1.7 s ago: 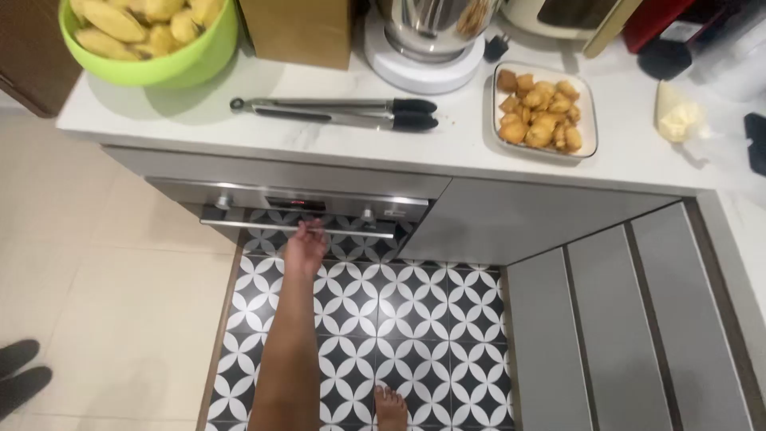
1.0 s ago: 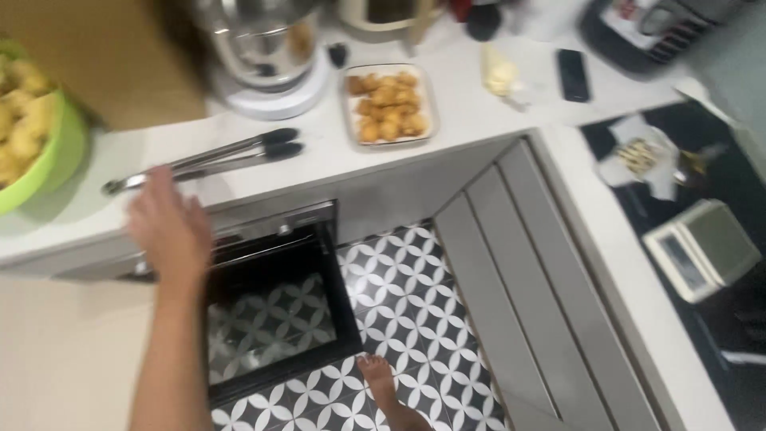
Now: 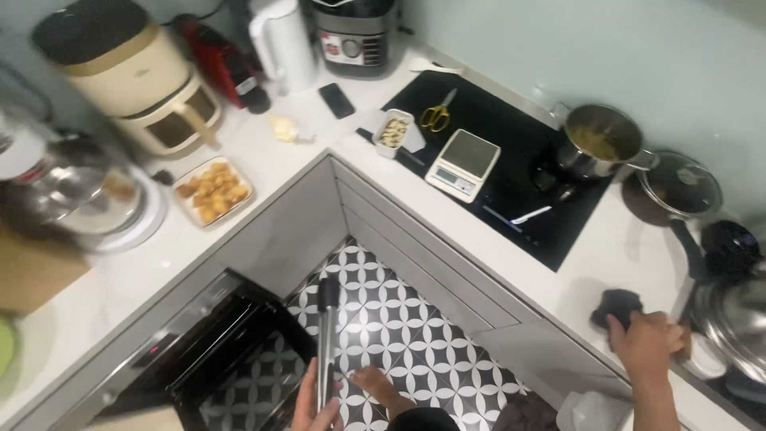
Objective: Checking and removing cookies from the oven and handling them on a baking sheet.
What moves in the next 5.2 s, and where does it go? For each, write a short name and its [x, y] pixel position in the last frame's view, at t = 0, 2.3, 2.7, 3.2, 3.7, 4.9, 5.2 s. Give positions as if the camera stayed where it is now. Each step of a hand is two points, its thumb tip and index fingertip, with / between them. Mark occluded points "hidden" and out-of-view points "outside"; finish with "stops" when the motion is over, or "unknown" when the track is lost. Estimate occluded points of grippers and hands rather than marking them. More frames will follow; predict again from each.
metal tongs with black tips: [327, 347] [270, 424] [178, 373] [160, 354] [171, 377] outside outside
dark gray cloth: [618, 311] [357, 368] [302, 350] [286, 338] [245, 313] [281, 366] [310, 387]
baking tray of round cookies on dark liner: hidden [187, 325] [187, 325] [181, 327] [180, 340] [222, 388] [261, 406]
left hand: [335, 402]/[313, 362] [282, 430]/outside [186, 377]/[200, 379] [169, 358]/[180, 354] [187, 388]/[198, 381] outside outside
right hand: [605, 322]/[627, 321] [380, 349]/[366, 353] [323, 345]/[322, 343] [306, 326]/[306, 319] [260, 296]/[261, 294] [301, 367]/[291, 359] [328, 388]/[320, 380]

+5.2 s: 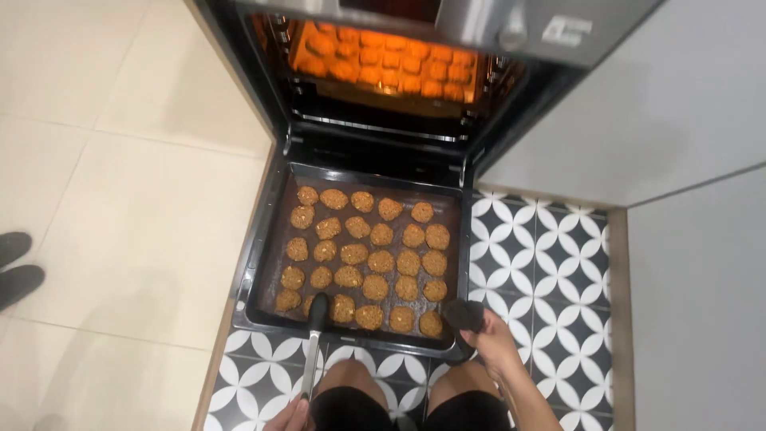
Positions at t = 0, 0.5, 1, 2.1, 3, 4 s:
metal tongs with black tips: [311, 359] [287, 389] [268, 412] [253, 408] [274, 411] outside
dark gray cloth: [462, 316] [449, 316] [442, 315] [436, 315] [441, 318] [437, 373]
baking tray of round cookies on dark liner: [361, 255] [366, 266] [357, 264] [354, 262] [354, 264] [365, 293]
right hand: [461, 334]/[460, 312] [449, 331]/[446, 316] [444, 330]/[441, 314] [437, 332]/[434, 319] [440, 331]/[436, 315] [448, 357]/[444, 349]

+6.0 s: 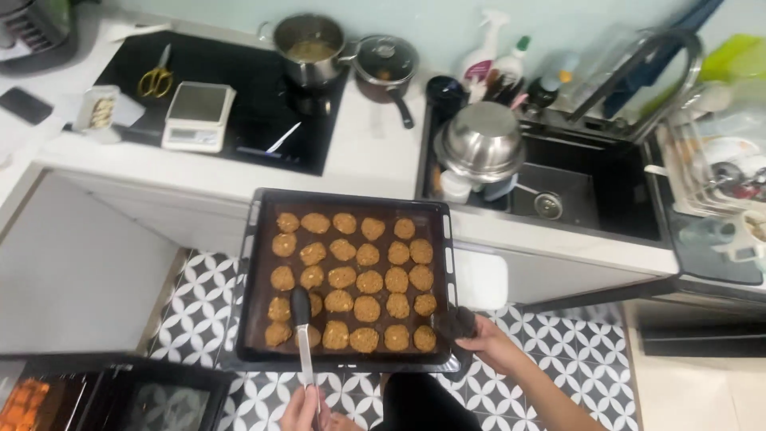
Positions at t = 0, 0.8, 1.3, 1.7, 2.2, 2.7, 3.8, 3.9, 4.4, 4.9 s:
metal tongs with black tips: [306, 357] [386, 279] [352, 294] [347, 294] [342, 310] [337, 313] [338, 302] [337, 303] [338, 293] [335, 299]
dark gray cloth: [456, 324] [473, 260] [529, 206] [527, 196] [527, 196] [527, 196] [527, 196] [527, 196] [527, 196] [534, 206]
baking tray of round cookies on dark liner: [351, 280] [364, 248] [363, 240] stops
left hand: [321, 399]/[319, 388] [374, 327]/[382, 336] [341, 344]/[353, 358] [337, 346]/[349, 357] [335, 364]/[342, 374] [333, 369]/[338, 376] [335, 359]/[339, 364] [335, 359]/[338, 363] [335, 350]/[340, 354] [332, 355]/[336, 356]
right hand: [457, 344]/[448, 318] [469, 275]/[464, 263] [533, 220]/[541, 216] [439, 200]/[434, 186] [450, 171]/[450, 159] [444, 173]/[448, 166] [447, 165]/[440, 154] [452, 168]/[439, 159] [428, 177]/[410, 172] [486, 188]/[482, 178]

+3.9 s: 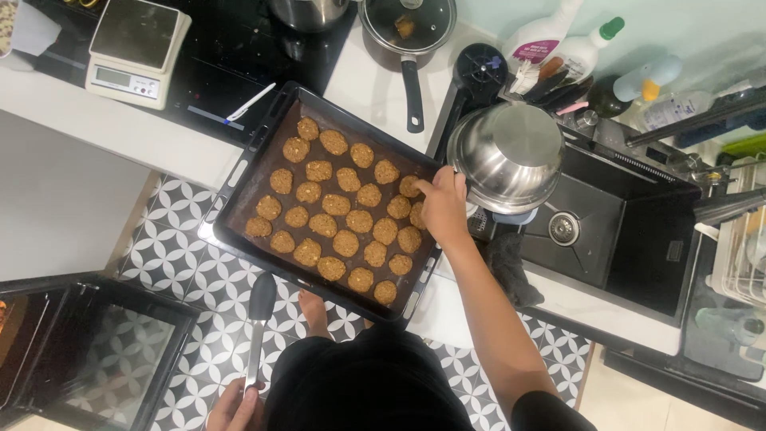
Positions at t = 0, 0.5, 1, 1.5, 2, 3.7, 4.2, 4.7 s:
metal tongs with black tips: [255, 347] [255, 343] [253, 343] [232, 353] [226, 383] [194, 352] [209, 345] [222, 340]
dark gray cloth: [511, 267] [511, 267] [514, 283] [503, 267] [455, 307] [415, 199] [410, 181] [487, 227]
dark saucepan with glass lid: [407, 24] [407, 24] [407, 24] [407, 24] [407, 24] [407, 24] [378, 29] [375, 32]
left hand: [253, 389]/[260, 388] [252, 386]/[260, 384] [251, 384]/[258, 380] [234, 393]/[248, 386] [228, 420]/[237, 406] [199, 381]/[219, 383] unknown
right hand: [430, 199]/[416, 184] [396, 206]/[375, 194] [465, 238]/[465, 222] [513, 279]/[516, 258] [508, 319]/[485, 284] [418, 156]/[419, 146] [395, 133]/[427, 101] [525, 206]/[545, 196]

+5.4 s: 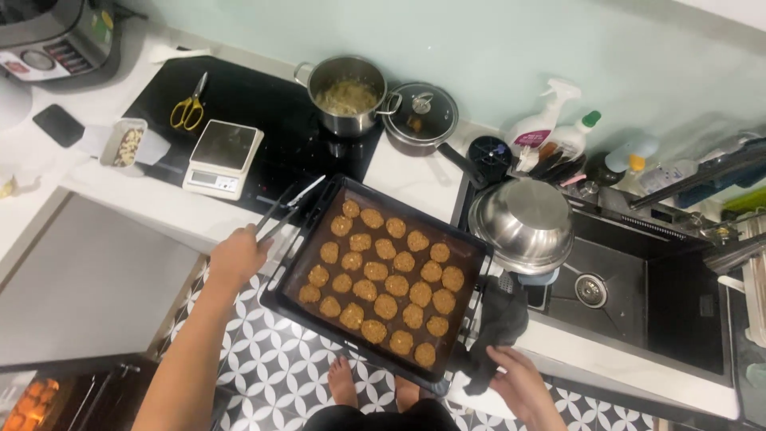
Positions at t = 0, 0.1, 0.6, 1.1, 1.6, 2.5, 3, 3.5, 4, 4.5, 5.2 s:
metal tongs with black tips: [270, 223] [273, 209] [244, 249] [294, 367] [305, 335] outside outside outside outside outside outside
dark gray cloth: [497, 329] [497, 335] [546, 361] [462, 352] [462, 316] outside outside outside outside [139, 407] [65, 411]
baking tray of round cookies on dark liner: [381, 279] [381, 279] [381, 279] [374, 282] [374, 248] [353, 223] stops
baking tray of squarish cookies on tan parchment: [33, 405] [33, 405] [33, 405] [33, 405] [33, 405] [33, 405] [33, 405] [33, 405] [33, 405] [33, 405] outside
white pen: [305, 192] [306, 181] [259, 171] stops
left hand: [268, 237]/[250, 236] [270, 227]/[255, 225] [242, 276]/[225, 285] [290, 399]/[297, 402] [300, 354]/[311, 363] outside outside outside outside outside outside
right hand: [493, 349]/[487, 347] [496, 360]/[490, 358] [565, 366]/[563, 356] [461, 335]/[471, 330] [460, 301]/[472, 291] [267, 416]/outside outside outside outside [136, 395]/[139, 389] [61, 408]/[65, 403]

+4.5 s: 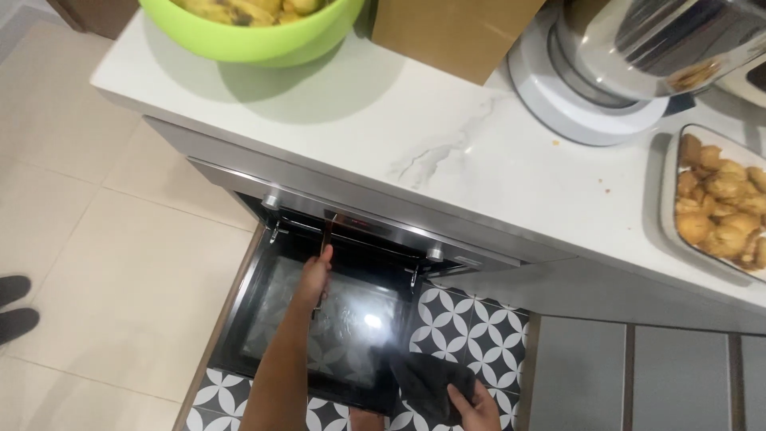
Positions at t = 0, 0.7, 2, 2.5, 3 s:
metal tongs with black tips: [324, 249] [315, 282] outside outside outside
dark gray cloth: [431, 383] [428, 298] outside outside outside
baking tray of squarish cookies on tan parchment: [347, 224] [342, 245] outside outside outside
left hand: [328, 247]/[328, 266] [314, 293]/[315, 312] outside unknown
right hand: [450, 385]/[450, 372] [434, 297]/[435, 292] outside outside outside

